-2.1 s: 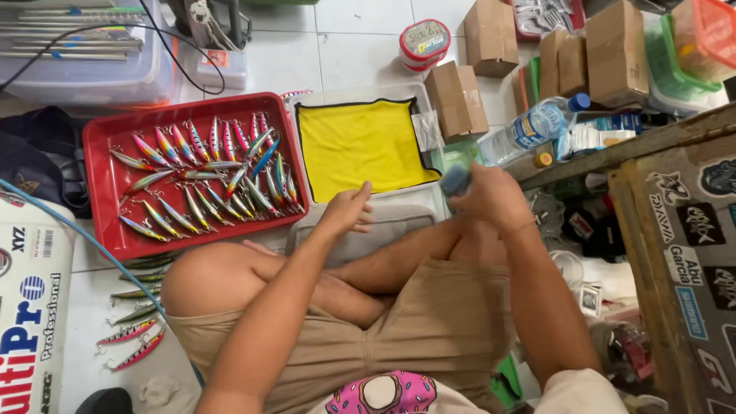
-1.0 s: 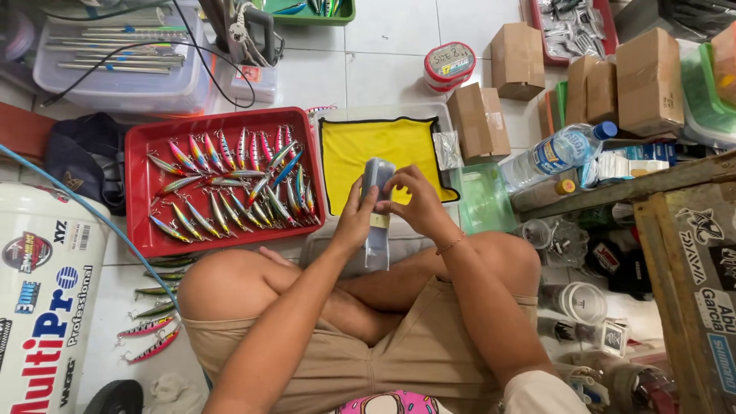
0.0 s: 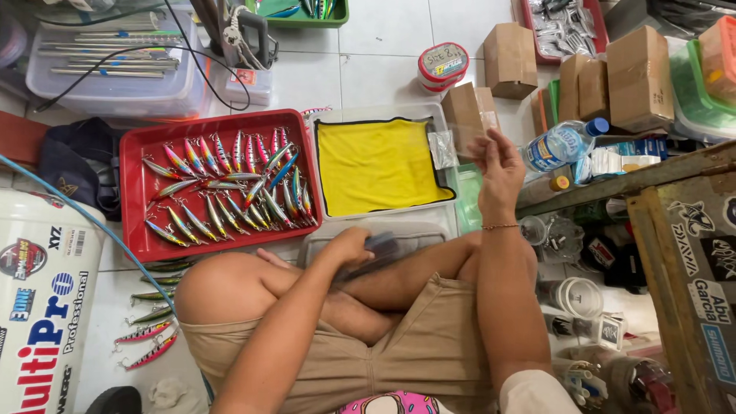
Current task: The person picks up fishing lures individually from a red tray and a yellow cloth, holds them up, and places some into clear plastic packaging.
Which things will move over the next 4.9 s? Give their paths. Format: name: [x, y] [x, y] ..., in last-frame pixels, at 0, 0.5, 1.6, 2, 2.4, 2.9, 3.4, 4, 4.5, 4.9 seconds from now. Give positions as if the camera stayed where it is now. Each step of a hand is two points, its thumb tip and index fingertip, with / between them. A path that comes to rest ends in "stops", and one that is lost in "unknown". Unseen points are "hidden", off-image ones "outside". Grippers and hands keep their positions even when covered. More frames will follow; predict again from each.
clear plastic sleeve: [469, 136] [384, 189] [377, 192] [372, 185] [384, 203] [383, 200] [379, 181] [385, 174] [387, 173] [392, 169]
left hand: [375, 257]/[369, 241] [375, 175]/[392, 178] [376, 187]/[385, 183] [363, 185]/[376, 169] [380, 201]/[391, 212] [383, 200]/[384, 200] [381, 186]/[377, 174] [379, 185]/[378, 175] [374, 176]/[370, 165] [269, 174]/[262, 172]
right hand: [493, 142]/[492, 131] [383, 179]/[385, 165] [384, 184]/[377, 167] [373, 183]/[371, 174] [385, 206]/[374, 209] [384, 192]/[384, 206] [381, 188]/[386, 180] [384, 181]/[384, 175] [391, 176]/[392, 169] [404, 162]/[409, 156]

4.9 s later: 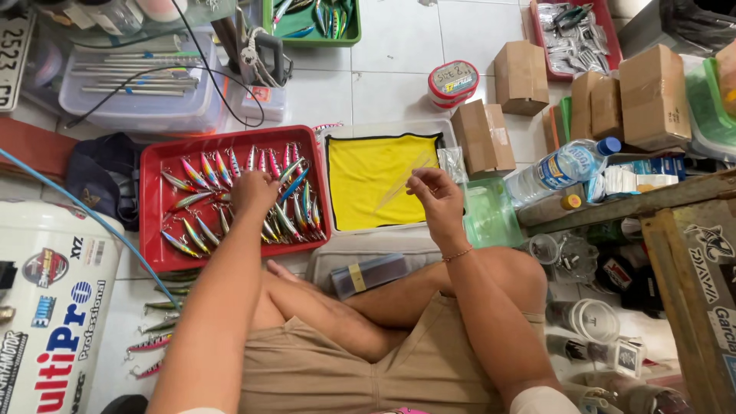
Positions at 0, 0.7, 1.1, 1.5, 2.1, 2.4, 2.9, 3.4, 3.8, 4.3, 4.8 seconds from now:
clear plastic sleeve: [399, 186] [396, 191] [375, 211] [378, 204] [397, 185] [382, 177] [403, 198] [401, 210] stops
blue and silver fishing lure: [290, 171] [295, 138] [371, 166] [396, 181] [419, 167] [446, 163] [488, 147] [438, 196] [443, 195] [435, 202] [442, 177]
left hand: [279, 187]/[272, 185] [287, 155]/[283, 153] [357, 167]/[365, 162] [382, 177]/[379, 156] [387, 189]/[395, 187] [374, 187]/[383, 180] [384, 208]/[398, 202] [386, 218]/[401, 219] [389, 221]/[401, 219] [390, 221]/[401, 223] [397, 237]/[416, 216]
right hand: [411, 179]/[416, 173] [405, 186]/[409, 178] [370, 208]/[379, 197] [378, 208]/[388, 197] [398, 187]/[406, 180] [436, 163]/[428, 154] [482, 157]/[511, 116] [446, 202]/[461, 163] [451, 202]/[465, 159] [444, 208]/[459, 165] [448, 189]/[463, 148]

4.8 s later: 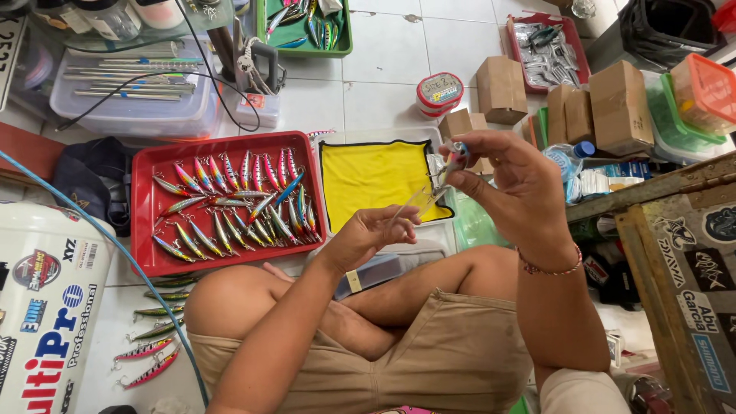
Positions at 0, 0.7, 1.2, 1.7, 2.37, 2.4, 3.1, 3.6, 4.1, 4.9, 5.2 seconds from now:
clear plastic sleeve: [406, 208] [402, 201] [398, 199] [395, 203] [394, 212] [394, 212] [364, 176] [330, 178] [335, 184] [341, 190] [340, 189]
blue and silver fishing lure: [452, 161] [456, 160] [444, 164] [436, 165] [416, 187] [413, 191] [397, 175] [360, 195] [355, 203] [350, 199] [349, 198]
left hand: [398, 231]/[415, 212] [390, 212]/[407, 196] [386, 208]/[401, 191] [377, 201]/[406, 192] [383, 204]/[413, 195] [383, 204]/[413, 195] [358, 187]/[329, 145] [311, 170]/[278, 142] [294, 168]/[283, 136] [321, 172]/[301, 143] [299, 162]/[301, 141]
right hand: [450, 180]/[463, 142] [452, 173]/[470, 139] [442, 172]/[460, 140] [443, 158]/[450, 144] [427, 155]/[435, 150] [423, 158]/[432, 152] [428, 168]/[435, 170] [393, 216]/[400, 205] [386, 233]/[390, 225] [380, 226]/[384, 218] [378, 226]/[387, 193]

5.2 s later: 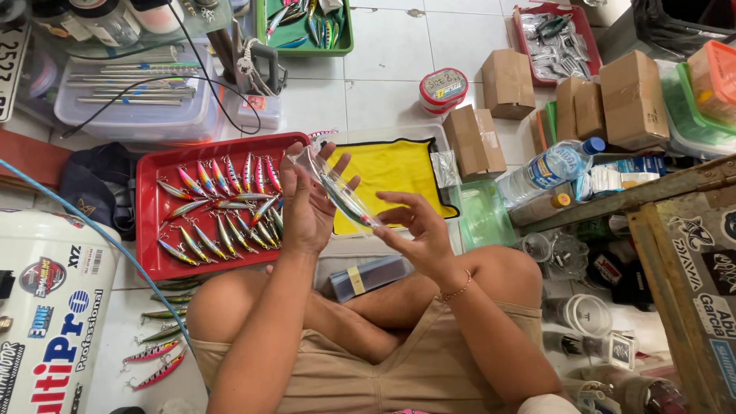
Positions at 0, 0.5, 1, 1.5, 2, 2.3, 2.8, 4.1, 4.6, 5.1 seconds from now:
clear plastic sleeve: [337, 193] [343, 193] [344, 192] [346, 192] [344, 197] [343, 198] [344, 197] [347, 203] [348, 211] [354, 206]
left hand: [294, 168]/[296, 146] [300, 168]/[297, 150] [306, 170]/[306, 150] [310, 170]/[308, 151] [294, 170]/[297, 145] [294, 172]/[299, 152] [294, 174]/[303, 149] [299, 166]/[300, 150] [287, 178]/[309, 151] [304, 178]/[321, 150]
right hand: [377, 231]/[384, 197] [380, 228]/[386, 220] [379, 227]/[381, 215] [381, 227]/[388, 214] [384, 231]/[389, 222] [383, 231]/[384, 220] [382, 227]/[388, 222] [378, 226]/[382, 217] [381, 229]/[389, 221] [381, 231]/[388, 221]

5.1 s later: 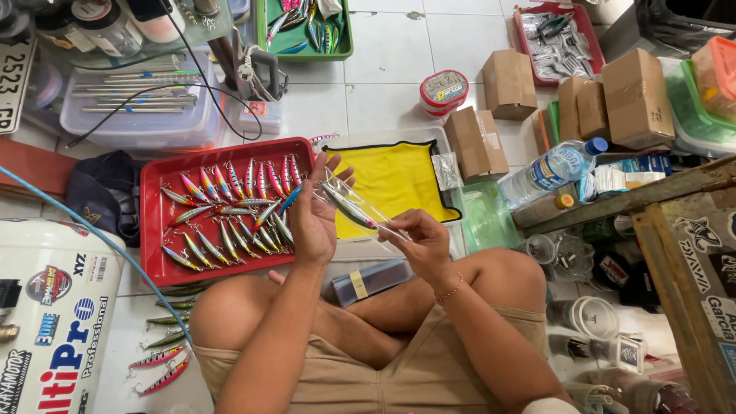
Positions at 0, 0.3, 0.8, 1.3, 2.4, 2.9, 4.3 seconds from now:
clear plastic sleeve: [354, 210] [357, 211] [360, 209] [363, 210] [395, 192] [387, 208] [372, 170]
blue and silver fishing lure: [348, 208] [352, 208] [358, 209] [361, 210] [393, 193] [387, 211] [375, 174]
left hand: [304, 183]/[322, 155] [309, 185]/[330, 157] [328, 180]/[325, 175] [337, 181]/[336, 178] [361, 196]/[359, 198] [400, 212]/[393, 205] [302, 184]/[303, 181]
right hand: [382, 235]/[389, 225] [387, 234]/[394, 225] [391, 228]/[394, 226] [393, 227]/[396, 224] [420, 190]/[413, 182] [398, 203]/[393, 199] [377, 183]/[383, 182]

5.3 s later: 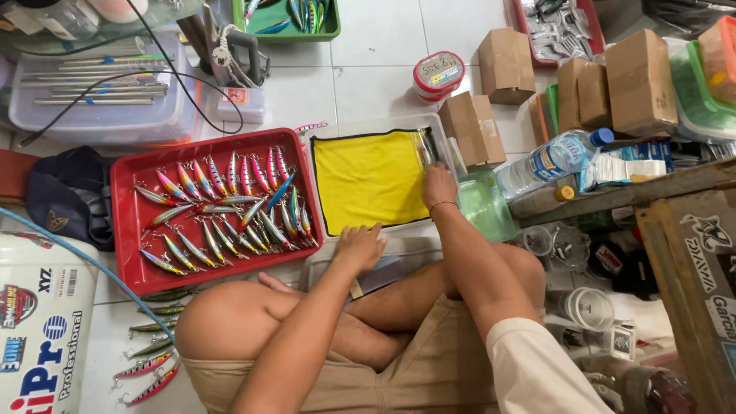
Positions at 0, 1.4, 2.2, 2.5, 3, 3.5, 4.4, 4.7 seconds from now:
clear plastic sleeve: [425, 151] [434, 165] stops
blue and silver fishing lure: [427, 154] [435, 167] stops
clear plastic sleeve: hidden hidden [388, 217] [379, 197] [378, 190] [379, 194] [338, 217] [326, 191]
left hand: [386, 239]/[380, 226] [360, 251]/[351, 232] [392, 221]/[369, 222] [367, 196]/[403, 200] [378, 198]/[393, 184] [369, 195]/[387, 187] [337, 187]/[333, 180] [330, 180]/[327, 183]
right hand: [428, 175]/[429, 174] [386, 253]/[383, 247] [405, 205]/[395, 202] [389, 197]/[386, 185] [382, 203]/[388, 174] [374, 209]/[387, 179] [443, 189]/[442, 183] [395, 233]/[391, 214]

